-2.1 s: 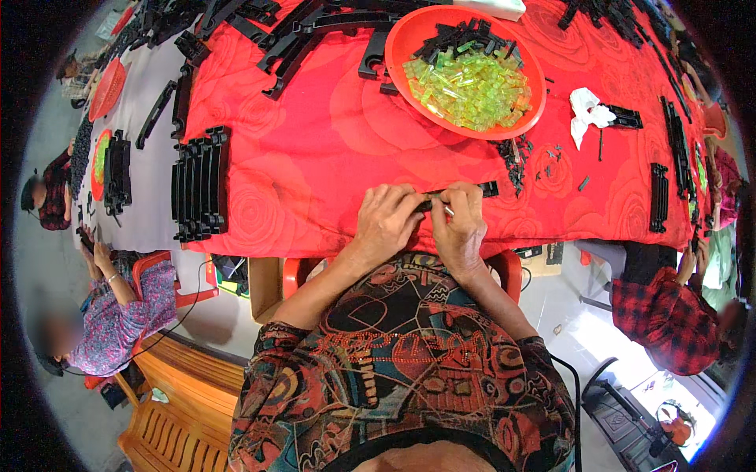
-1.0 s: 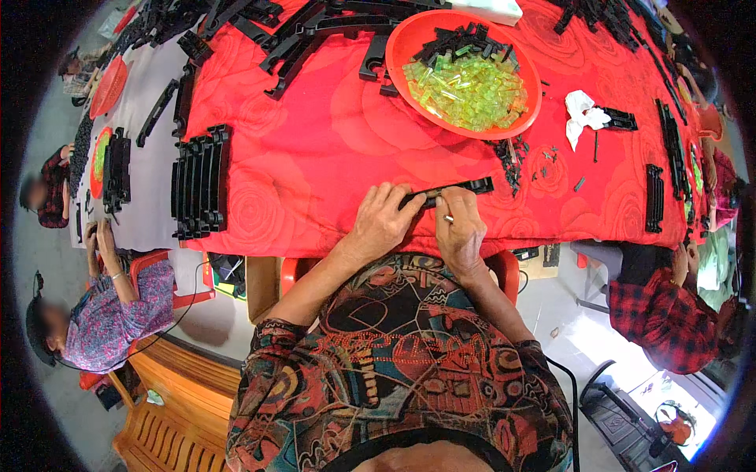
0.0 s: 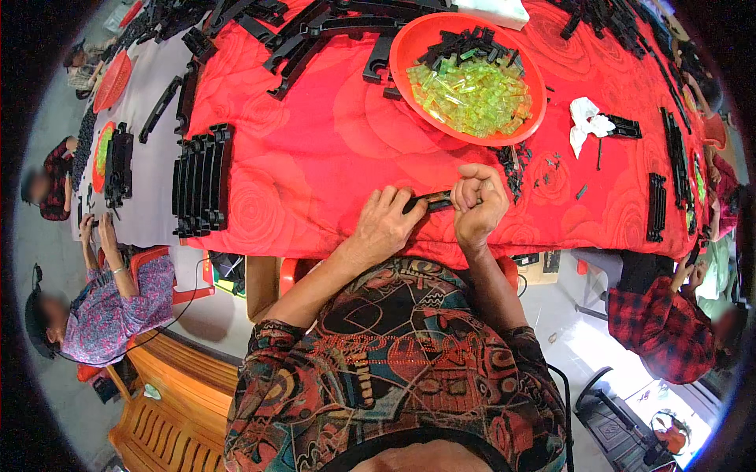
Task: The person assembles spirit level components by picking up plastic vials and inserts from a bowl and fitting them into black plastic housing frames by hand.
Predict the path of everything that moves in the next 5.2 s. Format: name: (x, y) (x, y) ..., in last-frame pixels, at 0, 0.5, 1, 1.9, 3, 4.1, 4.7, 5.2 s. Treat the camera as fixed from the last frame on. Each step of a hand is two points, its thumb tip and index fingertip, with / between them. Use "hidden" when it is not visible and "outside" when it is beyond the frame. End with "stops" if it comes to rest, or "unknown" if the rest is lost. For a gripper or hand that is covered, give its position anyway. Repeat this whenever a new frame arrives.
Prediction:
black plastic level housing: (432, 202) (435, 203) (432, 201) (432, 199) (433, 182) stops
thin metal hand tool: (456, 198) (454, 200) (448, 196) hidden hidden (471, 100) (469, 205) (465, 234)
small black plastic insert: hidden hidden hidden hidden hidden hidden (439, 192) (434, 207)
left hand: (411, 218)/(422, 203) (418, 221)/(423, 206) (417, 218)/(424, 206) (413, 221)/(420, 207) (408, 199)/(418, 183) (411, 194)/(420, 177) (427, 197)/(430, 185) (425, 215)/(421, 216)
right hand: (487, 179)/(463, 167) (479, 180)/(453, 176) (472, 176)/(448, 173) (438, 185)/(421, 186) (456, 73)/(451, 62) (468, 82)/(470, 86) (445, 171)/(443, 182) (451, 203)/(450, 206)

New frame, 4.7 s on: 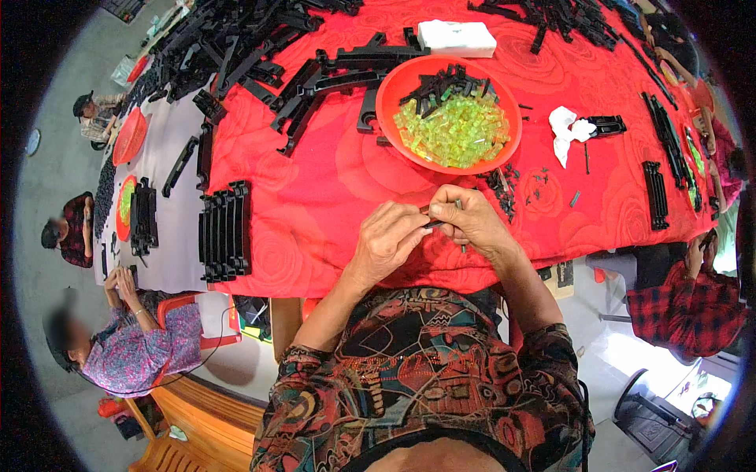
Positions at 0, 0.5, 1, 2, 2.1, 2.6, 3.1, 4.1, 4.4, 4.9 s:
black plastic level housing: (425, 215) (425, 215) (419, 209) (429, 225) (428, 225) (430, 222) (434, 222) (437, 220) (444, 218) (456, 214)
thin metal hand tool: (461, 230) (464, 258) (478, 216) (473, 221) (474, 221) (467, 219) (463, 219) (461, 220) (472, 216) (491, 208)
small black plastic insert: (432, 223) (433, 238) (440, 212) (437, 222) (437, 222) (436, 219) (438, 219) (439, 219) hidden hidden
left hand: (423, 228)/(423, 218) (425, 246)/(423, 248) (393, 233)/(392, 209) (410, 238)/(404, 213) (410, 238)/(404, 213) (412, 238)/(406, 213) (415, 241)/(424, 219) (417, 236)/(427, 222) (421, 233)/(431, 221) (426, 233)/(436, 219)
right hand: (434, 203)/(436, 213) (448, 232)/(447, 235) (454, 208)/(456, 212) (451, 216)/(455, 223) (452, 215)/(455, 223) (447, 213)/(455, 219) (446, 214)/(455, 218) (449, 214)/(457, 220) (476, 199)/(471, 208) (510, 185)/(498, 175)

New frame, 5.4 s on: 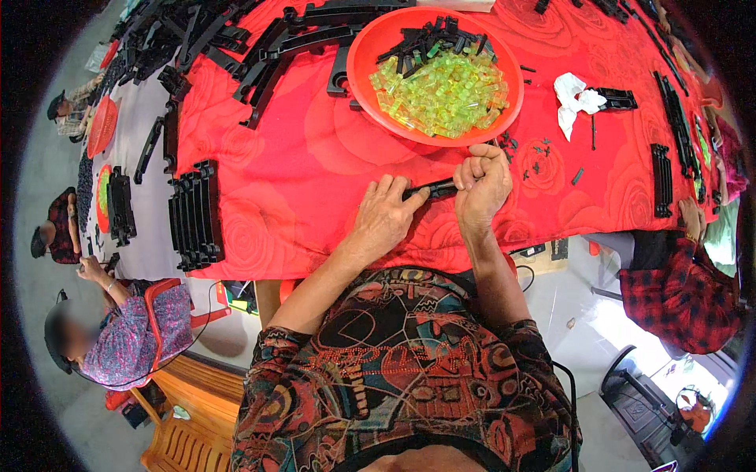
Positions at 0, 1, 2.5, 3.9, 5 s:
black plastic level housing: (437, 190) (435, 191) (402, 192) (423, 215) (417, 212)
thin metal hand tool: (465, 183) (465, 185) (482, 221) (458, 215) (444, 213)
left hand: (409, 206)/(424, 191) (409, 206)/(424, 192) (436, 219)/(424, 207) (402, 228)/(414, 216) (402, 228)/(410, 214)
right hand: (489, 156)/(476, 149) (489, 157)/(478, 153) (519, 187)/(507, 182) (486, 185)/(475, 180) (466, 180)/(454, 184)

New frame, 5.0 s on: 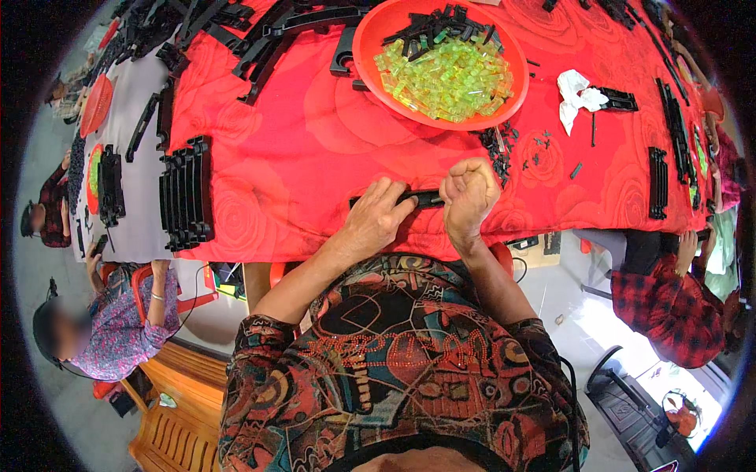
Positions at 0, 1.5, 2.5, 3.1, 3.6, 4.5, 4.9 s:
black plastic level housing: (418, 199) (204, 184) (211, 177) (213, 186) stops
black plastic level housing: (321, 18) (321, 18) (321, 18) (322, 21) (308, 44) (413, 157) (402, 164)
thin metal hand tool: (446, 201) (456, 205) (451, 207) (444, 211) (444, 208) (501, 207) (520, 114)
left hand: (403, 214)/(412, 201) (224, 186)/(196, 181) (236, 189)/(201, 177) (308, 36)/(317, 10) (304, 60)/(293, 47) (388, 176)/(391, 149) (355, 186)/(354, 163)
right hand: (471, 169)/(459, 173) (478, 166)/(468, 164) (470, 166)/(462, 165) (461, 168)/(453, 168) (461, 168)/(451, 168) (528, 171)/(522, 167) (516, 109)/(512, 107)

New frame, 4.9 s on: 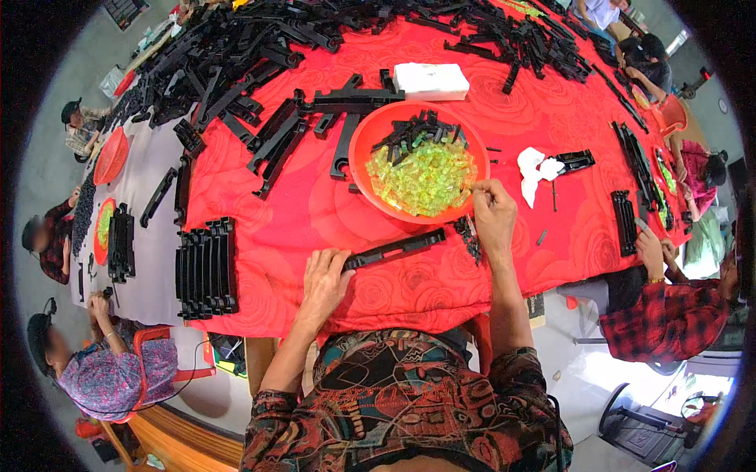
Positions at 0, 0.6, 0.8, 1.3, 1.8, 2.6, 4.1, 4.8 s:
thin metal hand tool: (482, 196) (462, 138) hidden hidden hidden (458, 139) hidden hidden
yellow-green level vial: hidden hidden hidden hidden hidden (455, 157) (400, 263) (402, 264)
left hand: (349, 272)/(347, 253) (357, 267)/(355, 250) (357, 267)/(353, 245) (360, 265)/(351, 242) (361, 263)/(351, 240) (359, 266)/(357, 244) (359, 277)/(358, 258) (391, 279)/(394, 260)
right hand: (479, 193)/(475, 191) (453, 153)/(454, 148) (439, 145)/(440, 140) (402, 140)/(400, 135) (398, 142)/(401, 138) (456, 159)/(457, 152) (416, 262)/(415, 258) (411, 271)/(408, 262)

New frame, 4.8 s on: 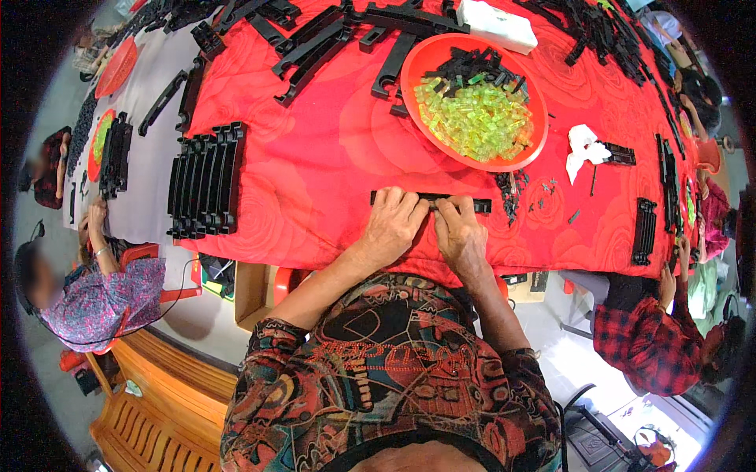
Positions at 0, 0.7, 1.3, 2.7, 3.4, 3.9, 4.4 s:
thin metal hand tool: hidden hidden (452, 207) (438, 208) (471, 210) hidden hidden
right hand: (440, 216)/(439, 205) (450, 212)/(451, 200) (485, 183)/(459, 181) (465, 185)/(442, 188) (496, 189)/(475, 189) (503, 104)/(505, 97) (458, 93)/(453, 90)

